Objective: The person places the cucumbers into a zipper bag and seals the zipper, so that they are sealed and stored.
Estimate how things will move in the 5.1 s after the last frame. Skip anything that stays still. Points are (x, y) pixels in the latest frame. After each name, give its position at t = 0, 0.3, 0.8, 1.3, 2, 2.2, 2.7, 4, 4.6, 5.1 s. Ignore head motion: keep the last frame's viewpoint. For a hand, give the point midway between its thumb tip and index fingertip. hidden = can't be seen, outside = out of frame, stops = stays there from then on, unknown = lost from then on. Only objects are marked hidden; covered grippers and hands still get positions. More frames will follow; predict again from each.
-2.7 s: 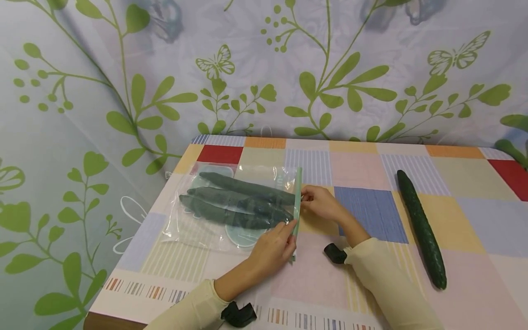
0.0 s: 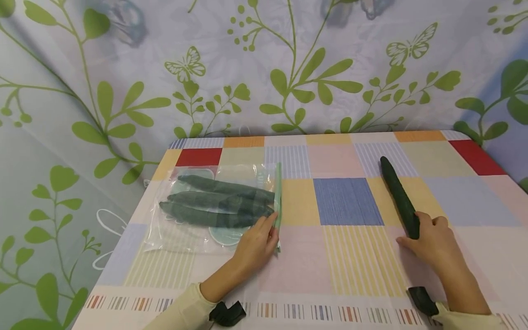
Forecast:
long dark green cucumber: (403, 204) (409, 206) (384, 194) (338, 201) (318, 198) (311, 195) (290, 186) (264, 185) stops
right hand: (414, 227) (425, 224) (412, 208) (372, 212) (350, 206) (342, 202) (320, 190) (288, 186) (295, 191) (314, 197)

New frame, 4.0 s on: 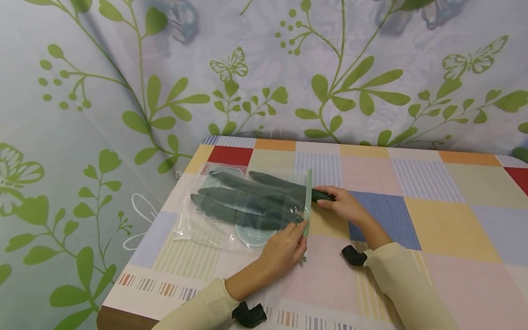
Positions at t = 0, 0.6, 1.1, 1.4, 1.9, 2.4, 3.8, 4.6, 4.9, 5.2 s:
long dark green cucumber: (297, 190) (297, 191) (299, 192) (297, 191) (282, 186) (267, 180) (262, 178) stops
left hand: (311, 231) (311, 232) (311, 231) (311, 231) (310, 232) (310, 232) (312, 230) (309, 259) stops
right hand: (320, 194) (327, 200) (347, 209) (345, 211) (327, 197) (314, 190) (314, 262) (316, 264) (316, 260) (315, 252)

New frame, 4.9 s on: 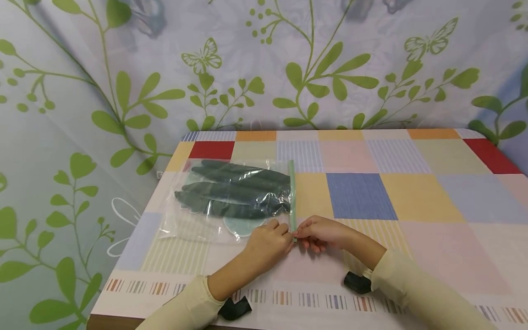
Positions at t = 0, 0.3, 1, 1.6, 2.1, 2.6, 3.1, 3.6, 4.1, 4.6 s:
right hand: (301, 241) (300, 234) (296, 215) (296, 212) (295, 211) (297, 198) (296, 195) (293, 192) (295, 184) (295, 180)

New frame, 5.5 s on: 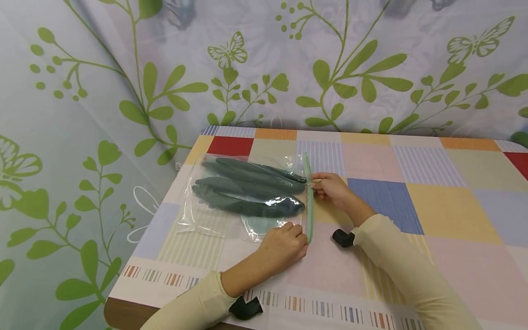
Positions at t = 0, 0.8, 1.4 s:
right hand: (314, 183) (315, 173) (316, 164)

